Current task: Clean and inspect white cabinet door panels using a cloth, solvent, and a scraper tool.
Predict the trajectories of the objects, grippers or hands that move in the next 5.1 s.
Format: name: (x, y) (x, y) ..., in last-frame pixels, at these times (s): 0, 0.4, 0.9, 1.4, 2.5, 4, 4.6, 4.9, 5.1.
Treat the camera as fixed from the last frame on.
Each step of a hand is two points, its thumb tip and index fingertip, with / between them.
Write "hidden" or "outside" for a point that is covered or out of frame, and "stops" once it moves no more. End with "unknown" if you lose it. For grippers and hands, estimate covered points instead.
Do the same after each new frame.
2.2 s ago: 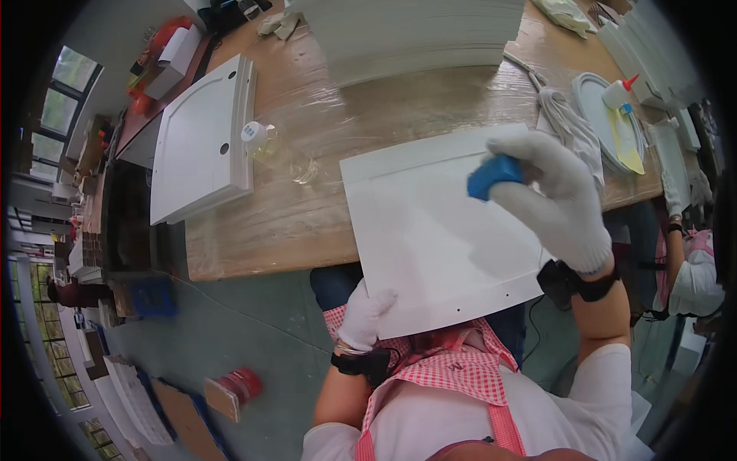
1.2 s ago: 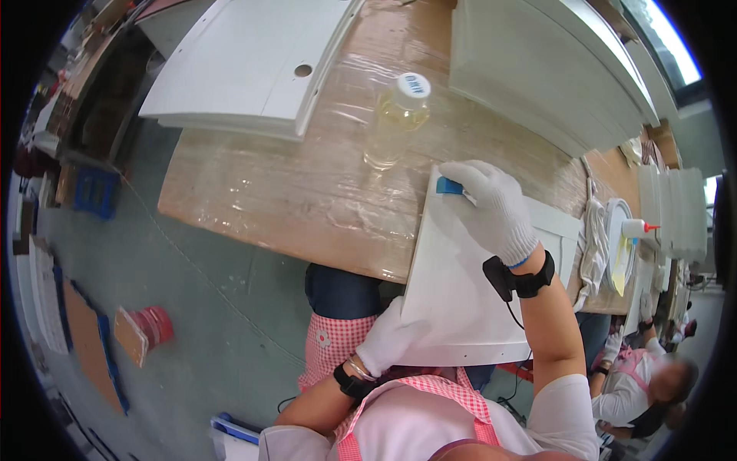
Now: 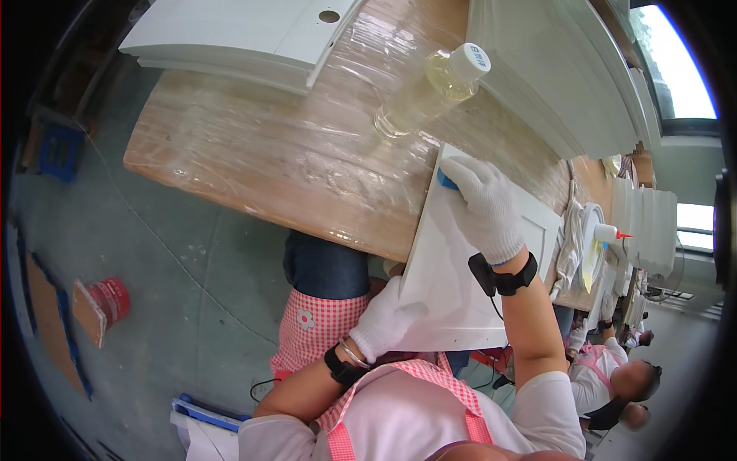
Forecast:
white cabinet door panel: (472, 263) (479, 264) (475, 267) (475, 265) (531, 299) (499, 270) (491, 265) stops
small blue scraper: (447, 180) (469, 178) (496, 157) (549, 201) (577, 328) (502, 339) (518, 326) (528, 322) (534, 330)
left hand: (422, 308)/(421, 289) (422, 312)/(421, 292) (414, 311)/(412, 289) (394, 304)/(387, 273) (434, 308)/(449, 289) (408, 275)/(417, 267) (371, 289)/(364, 270) (370, 292)/(363, 267) (377, 305)/(369, 276)
right hand: (451, 190)/(446, 166) (468, 188)/(471, 165) (500, 162)/(500, 150) (551, 205)/(554, 194) (581, 333)/(583, 325) (500, 340)/(511, 334) (518, 329)/(527, 319) (528, 323)/(538, 307) (528, 325)/(539, 308)

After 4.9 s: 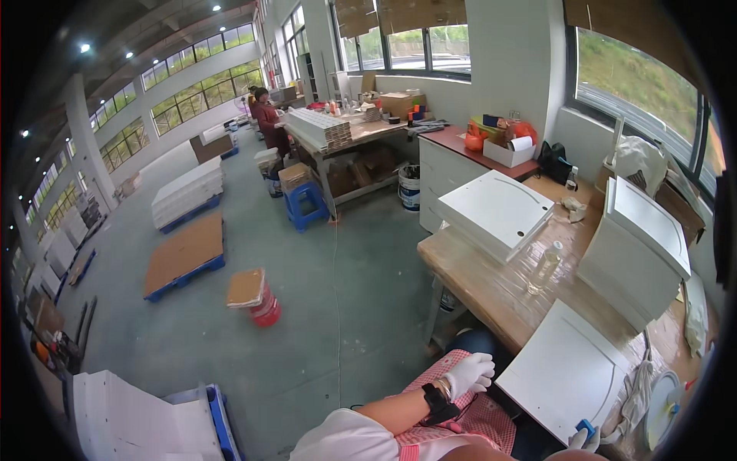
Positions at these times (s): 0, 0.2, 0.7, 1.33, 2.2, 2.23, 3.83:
small blue scraper: (586, 429) (589, 432) outside outside outside outside (565, 458)
left hand: (491, 362)/(491, 360) (493, 368)/(493, 363) (478, 369)/(481, 368) (525, 317)/(533, 288) (423, 309)/(440, 255) (423, 307)/(440, 254) (479, 357)/(506, 342)
right hand: (586, 423)/(597, 418) (585, 419)/(597, 411) outside unknown

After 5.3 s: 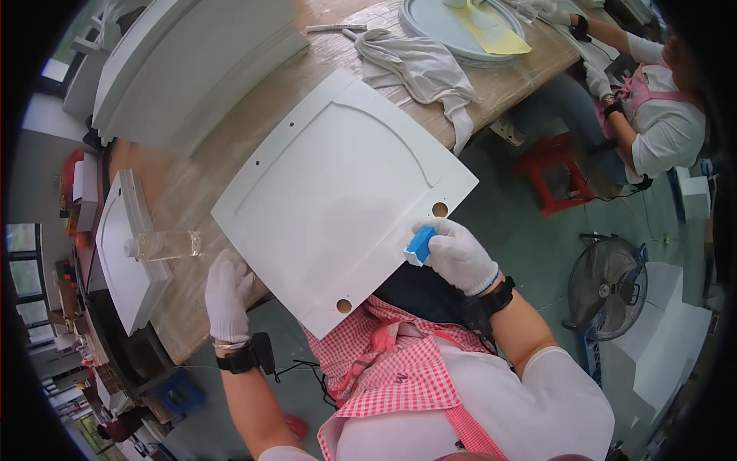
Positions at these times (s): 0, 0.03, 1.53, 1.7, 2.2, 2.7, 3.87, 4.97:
white cabinet door panel: (340, 196) (338, 194) (302, 189) (308, 198) (298, 197) (294, 200) (289, 195) (289, 195)
small blue scraper: (420, 244) (416, 246) (484, 14) stops
white cleaning cloth: (420, 69) (420, 69) (389, 61) (386, 61) (519, 73) (299, 267) (431, 113) (425, 109)
clear solvent bottle: (165, 244) (165, 244) (165, 244) (165, 244) (165, 244) (165, 244) (177, 230) (399, 229)
left hand: (224, 263)/(231, 253) (230, 269)/(233, 259) (275, 303)/(243, 291) (284, 298)/(252, 290) (268, 310)/(255, 301) (283, 281)/(289, 275) (196, 234)/(182, 212) (400, 215)/(417, 226)
right hand: (431, 240)/(412, 229) (428, 241)/(409, 230) (408, 57)/(403, 28) (410, 77)/(401, 65) (554, 65)/(545, 33) (306, 265)/(291, 251) (437, 119)/(437, 103) (432, 118)/(431, 101)

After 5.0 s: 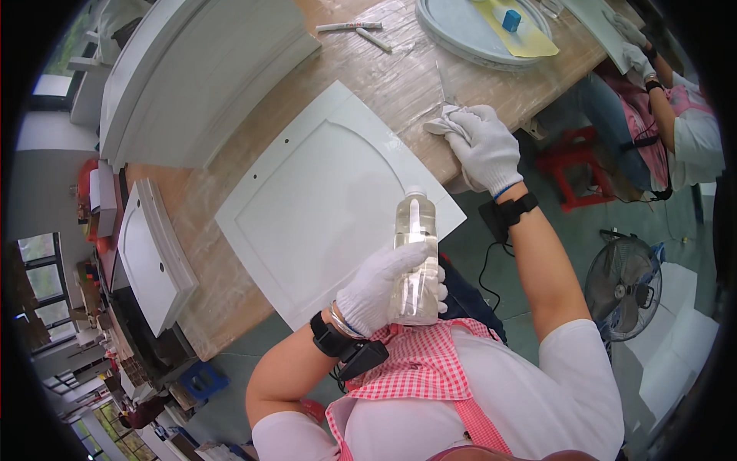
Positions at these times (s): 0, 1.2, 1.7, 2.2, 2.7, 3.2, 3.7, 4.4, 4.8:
white cleaning cloth: (447, 124) (445, 109) stops
clear solvent bottle: (415, 256) (187, 283) stops
left hand: (416, 244)/(433, 250) (193, 313)/(204, 288) (285, 348)/(338, 293) unknown
right hand: (454, 134)/(454, 116) (379, 206)/(363, 163) (333, 275)/(313, 257) (505, 83)/(494, 70) (518, 129)/(510, 154) (543, 140)/(531, 157) (525, 167)/(512, 176) (492, 173)/(486, 181) (505, 206)/(496, 235)

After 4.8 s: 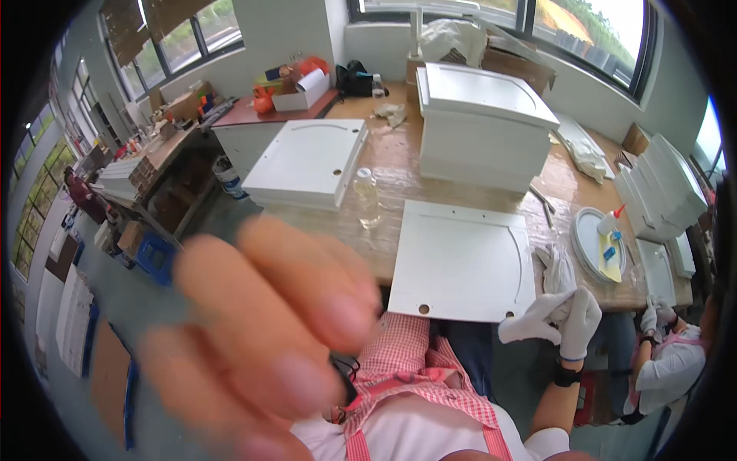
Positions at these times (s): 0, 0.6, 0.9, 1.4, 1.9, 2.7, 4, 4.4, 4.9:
left hand: outside/(297, 452) (298, 345)/(291, 337) (438, 298)/(459, 302) (497, 348)/(532, 318) (520, 357)/(553, 327) (561, 333)/(577, 311) (483, 235)/(509, 248) (464, 308)/(474, 278) (432, 319)/(448, 303)
right hand: (583, 291)/(569, 308) (583, 297)/(569, 311) (586, 308)/(575, 318) (594, 305)/(576, 310) (605, 327)/(585, 326) (568, 347)/(572, 339) (462, 316)/(463, 318) (490, 328)/(491, 322) (549, 273)/(552, 266)

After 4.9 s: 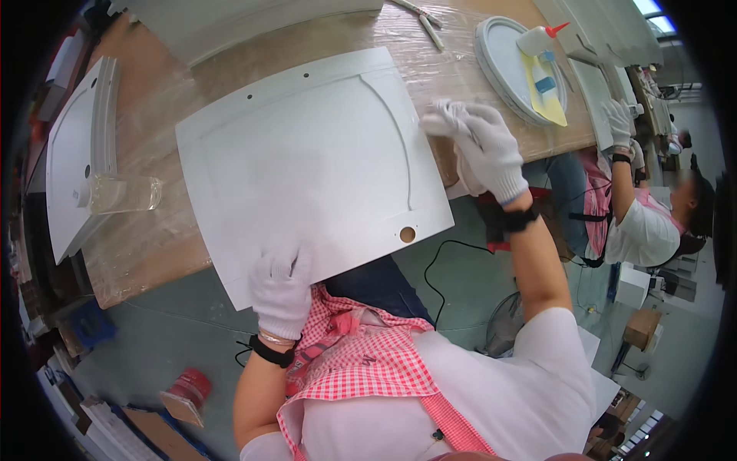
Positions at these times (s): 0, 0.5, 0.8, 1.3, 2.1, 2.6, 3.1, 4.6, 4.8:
white cleaning cloth: (449, 121) (416, 141) (390, 81) (394, 98) (384, 84) (391, 114) (408, 157) (418, 158) (437, 215)
left hand: (299, 273)/(306, 246) (297, 280)/(306, 256) (300, 281)/(311, 258) (298, 283)/(310, 261) (302, 282)/(313, 259) (301, 282)/(314, 259) (301, 273)/(311, 246) (297, 270)/(310, 242) (296, 271)/(310, 240)
right hand: (454, 137)/(456, 123) (423, 147)/(420, 140) (407, 94)/(405, 90) (409, 106)/(407, 102) (399, 88)/(395, 83) (408, 120)/(402, 114) (419, 158)/(415, 150) (424, 181)/(424, 180) (450, 219)/(449, 213)

